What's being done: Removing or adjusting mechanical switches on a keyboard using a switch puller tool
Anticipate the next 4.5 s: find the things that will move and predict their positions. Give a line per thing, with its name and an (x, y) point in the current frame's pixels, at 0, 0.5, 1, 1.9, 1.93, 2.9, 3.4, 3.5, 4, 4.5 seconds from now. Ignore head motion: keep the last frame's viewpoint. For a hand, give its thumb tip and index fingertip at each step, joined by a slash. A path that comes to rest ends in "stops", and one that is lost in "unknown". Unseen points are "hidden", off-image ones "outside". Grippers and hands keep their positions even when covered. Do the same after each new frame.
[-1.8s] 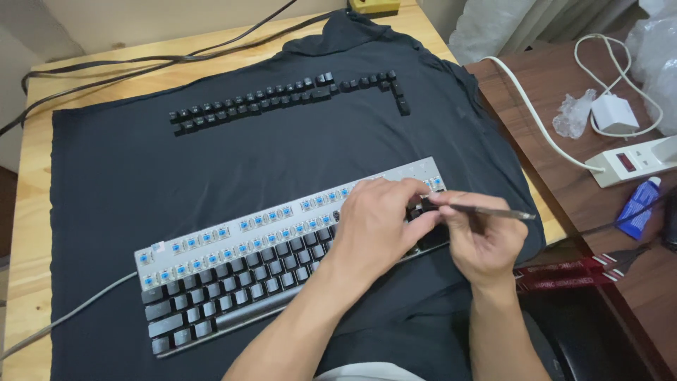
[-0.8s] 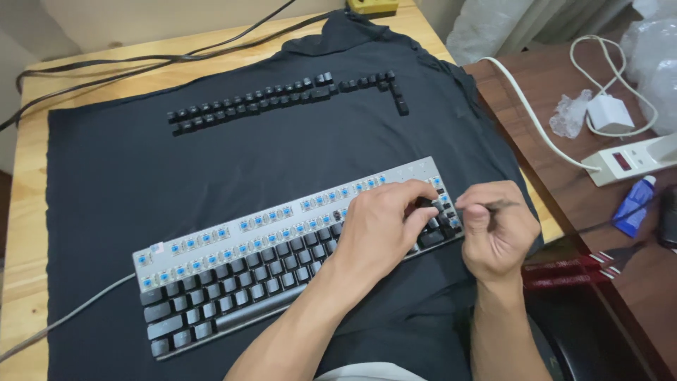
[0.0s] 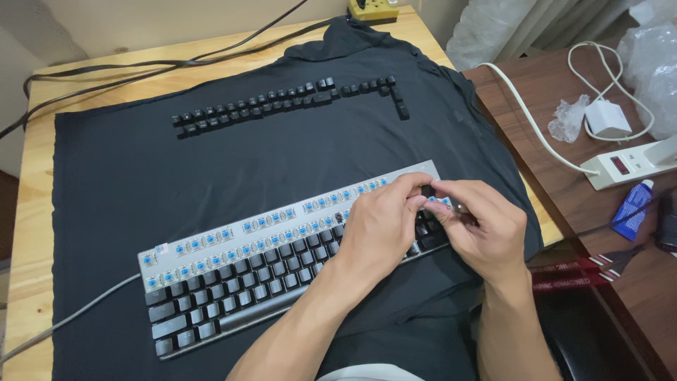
metal puller tool with black handle: (459, 211) (444, 193) (452, 145) (384, 84) (383, 84) (377, 86) (412, 99) (417, 108) (443, 154) (457, 154)
black keycap: (427, 190) (419, 186) (429, 141) hidden hidden (374, 93) stops
left hand: (420, 197)/(429, 179) (406, 192)/(416, 166) (407, 203)/(415, 181) (395, 214)/(408, 195) (395, 214)/(408, 195) (400, 215)/(409, 200) (401, 213)/(412, 205) (396, 212)/(411, 205) (406, 212)/(407, 201) (400, 217)/(398, 201)
right hand: (430, 199)/(434, 188) (428, 190)/(421, 178) (433, 151)/(431, 134) (385, 96)/(381, 82) (383, 96)/(379, 83) (380, 95)/(375, 81) (415, 109)/(406, 115) (420, 126)/(412, 127) (417, 167)/(412, 163) (431, 161)/(427, 168)

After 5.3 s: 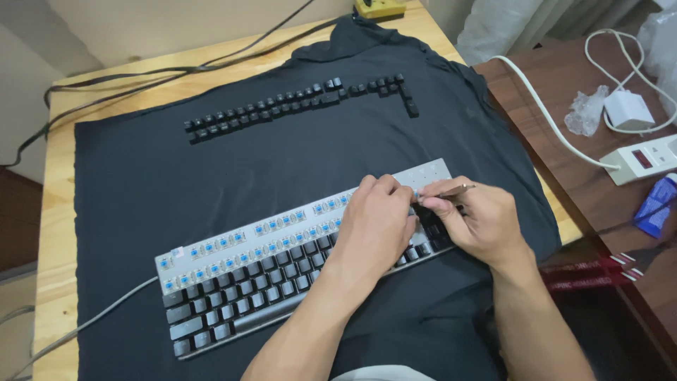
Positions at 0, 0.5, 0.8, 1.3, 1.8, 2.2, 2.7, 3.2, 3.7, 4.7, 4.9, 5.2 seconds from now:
metal puller tool with black handle: (449, 193) (445, 196) (447, 201) (449, 202) (514, 191) (478, 200) (488, 206) (506, 196) (501, 212) (432, 120) (422, 107) (409, 90)
black keycap: hidden (417, 207) (417, 207) (417, 207) (422, 206) (426, 204) (431, 200) (428, 201) (428, 189) (412, 167) (423, 119) (395, 99)
left hand: (411, 219)/(407, 200) (410, 223)/(407, 200) (412, 223)/(406, 200) (415, 225)/(406, 200) (413, 224)/(405, 198) (442, 224)/(428, 192) (442, 207)/(437, 190) (440, 209)/(437, 179) (436, 196)/(436, 179) (410, 178)/(404, 157) (414, 196)/(407, 182) (419, 210)/(414, 200)
right hand: (423, 197)/(427, 200) (424, 199)/(424, 201) (423, 201)/(424, 202) (426, 198)/(424, 202) (461, 187)/(462, 191) (446, 196)/(447, 197) (446, 197)/(452, 200) (459, 191)/(471, 185) (465, 190)/(454, 192) (410, 169)/(418, 157) (425, 126)/(425, 114) (405, 105)/(402, 94)

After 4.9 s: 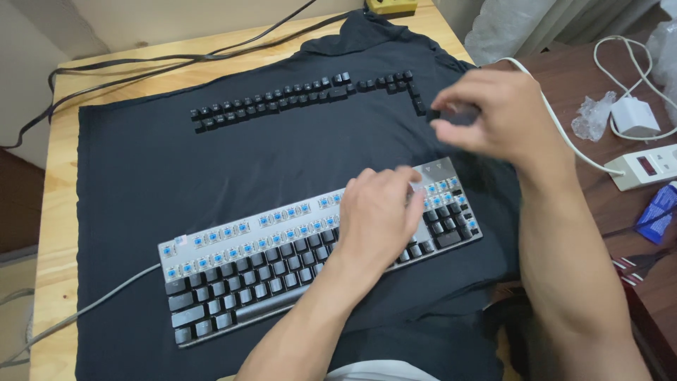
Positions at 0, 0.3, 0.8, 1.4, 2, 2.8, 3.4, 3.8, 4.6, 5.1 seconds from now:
metal puller tool with black handle: (432, 104) (419, 86) (387, 82) (397, 71) (443, 156) (427, 172) (449, 167) (436, 199) (431, 199) (439, 202)
black keycap: (434, 115) (405, 96) (383, 91) stops
left hand: (422, 193)/(415, 178) (424, 207)/(421, 197) (425, 207)/(419, 201) (382, 222)/(406, 213) (405, 230)/(412, 202) (415, 238)/(411, 208) (410, 237)/(407, 210) (410, 236)/(407, 210) (418, 239)/(409, 228) (420, 239)/(409, 228)
right hand: (435, 123)/(436, 111) (414, 101)/(411, 90) (392, 95)/(388, 84) (403, 92)/(400, 80) (437, 167)/(417, 147) (439, 187)/(434, 179) (437, 186)/(440, 176) (423, 207)/(426, 200) (418, 201)/(417, 202) (420, 201)/(420, 201)

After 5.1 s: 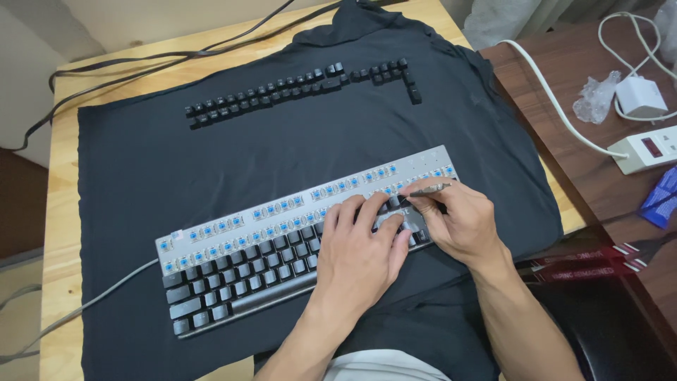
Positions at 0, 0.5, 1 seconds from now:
metal puller tool with black handle: (427, 190) (455, 187) (432, 230)
black keycap: (404, 200) (397, 214) (389, 229)
right hand: (409, 190)/(409, 190) (423, 187)/(430, 189) (411, 231)/(415, 220)

